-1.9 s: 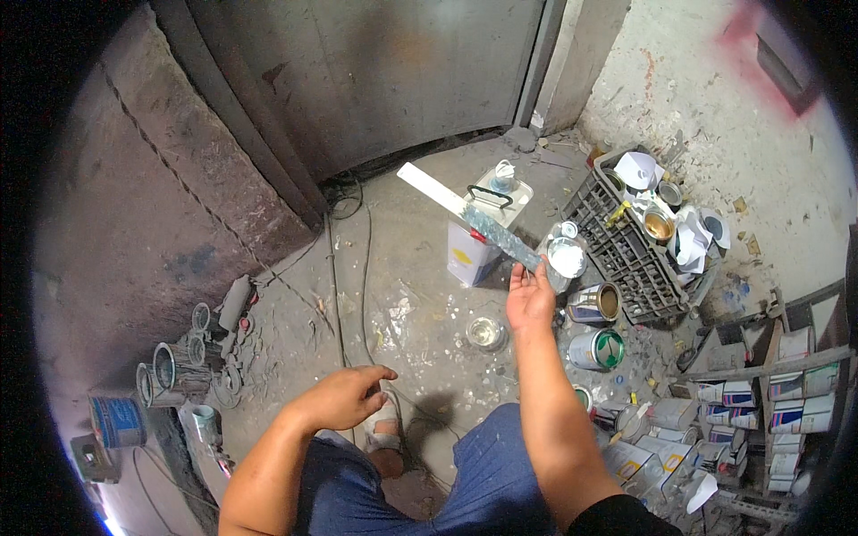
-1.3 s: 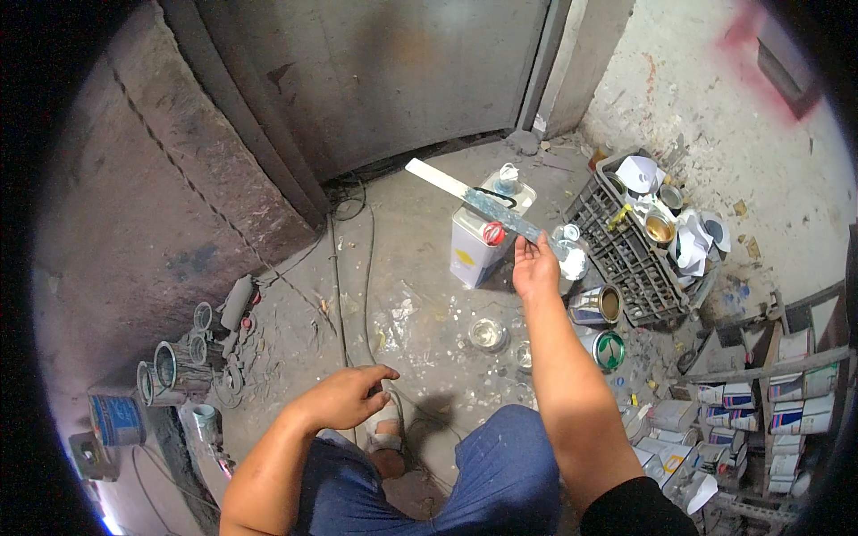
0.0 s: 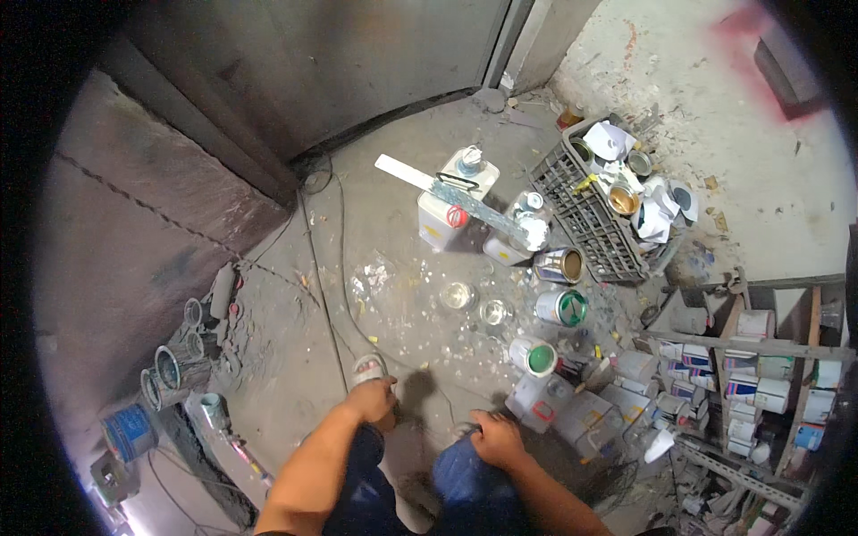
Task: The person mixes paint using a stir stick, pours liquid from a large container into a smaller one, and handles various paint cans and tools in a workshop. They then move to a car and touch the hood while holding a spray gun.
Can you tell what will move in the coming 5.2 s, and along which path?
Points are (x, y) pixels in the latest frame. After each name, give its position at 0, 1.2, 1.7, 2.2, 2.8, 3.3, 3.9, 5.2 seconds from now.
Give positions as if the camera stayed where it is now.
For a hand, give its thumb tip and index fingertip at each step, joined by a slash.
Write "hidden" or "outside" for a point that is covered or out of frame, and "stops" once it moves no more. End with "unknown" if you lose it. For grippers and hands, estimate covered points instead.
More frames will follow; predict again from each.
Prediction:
left hand: (390, 398)/(393, 383) outside outside outside outside outside outside (249, 447)/(247, 446)
right hand: (476, 432)/(476, 414) (492, 497)/(482, 482) (324, 511)/(316, 495) (274, 527)/(265, 508) (326, 499)/(317, 478) outside outside/(310, 513) (301, 510)/(295, 493)

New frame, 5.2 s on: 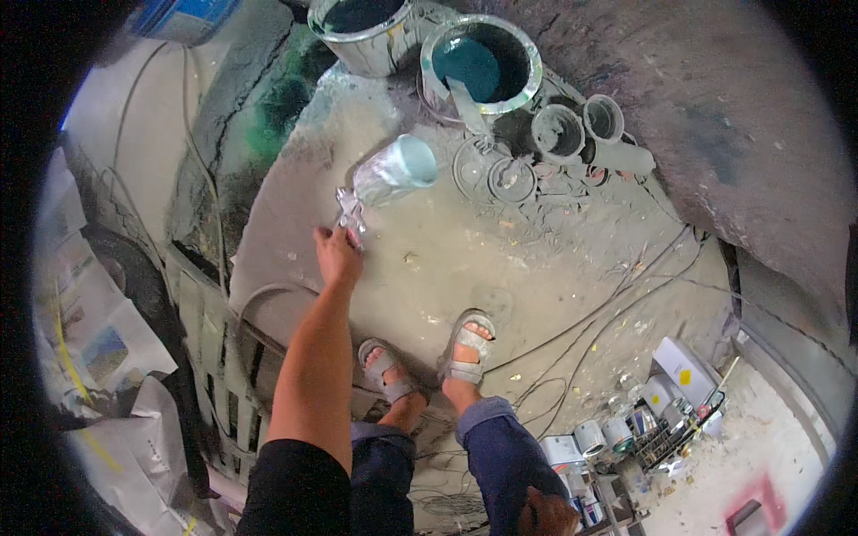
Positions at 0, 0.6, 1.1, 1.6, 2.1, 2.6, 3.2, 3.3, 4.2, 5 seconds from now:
paint spray gun with light blue cup: (381, 181) (90, 274) (166, 535) hidden hidden hidden hidden hidden hidden hidden
left hand: (350, 241)/(347, 235) (164, 378)/(157, 362) unknown
right hand: (523, 508)/(532, 489) (507, 515)/(507, 501) outside unknown

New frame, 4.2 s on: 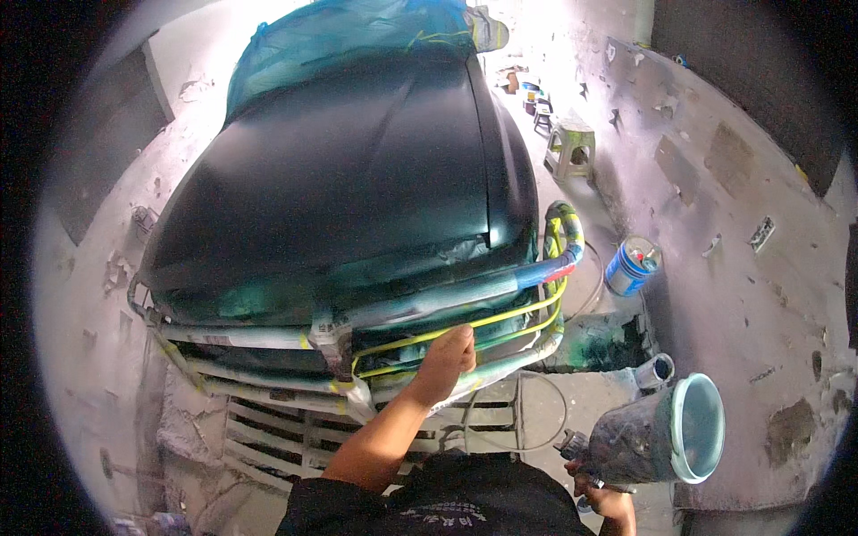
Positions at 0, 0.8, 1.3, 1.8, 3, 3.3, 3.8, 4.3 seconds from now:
paint spray gun with light blue cup: (634, 441) (616, 439) (604, 457) (598, 459) (611, 444) (604, 449) (615, 451) (626, 456)
left hand: (466, 334)/(474, 351) (432, 315)/(434, 271) (451, 267)/(467, 225) (430, 270)/(439, 222) (399, 234)/(380, 191) (498, 244)/(494, 198) (443, 233)/(427, 187) (369, 278)/(377, 236)
right hand: (574, 480)/(571, 471) (558, 474)/(556, 465) (546, 482)/(545, 474) (545, 481)/(543, 471) (553, 474)/(552, 466) (550, 474)/(549, 465) (557, 473)/(556, 479) (570, 489)/(569, 486)

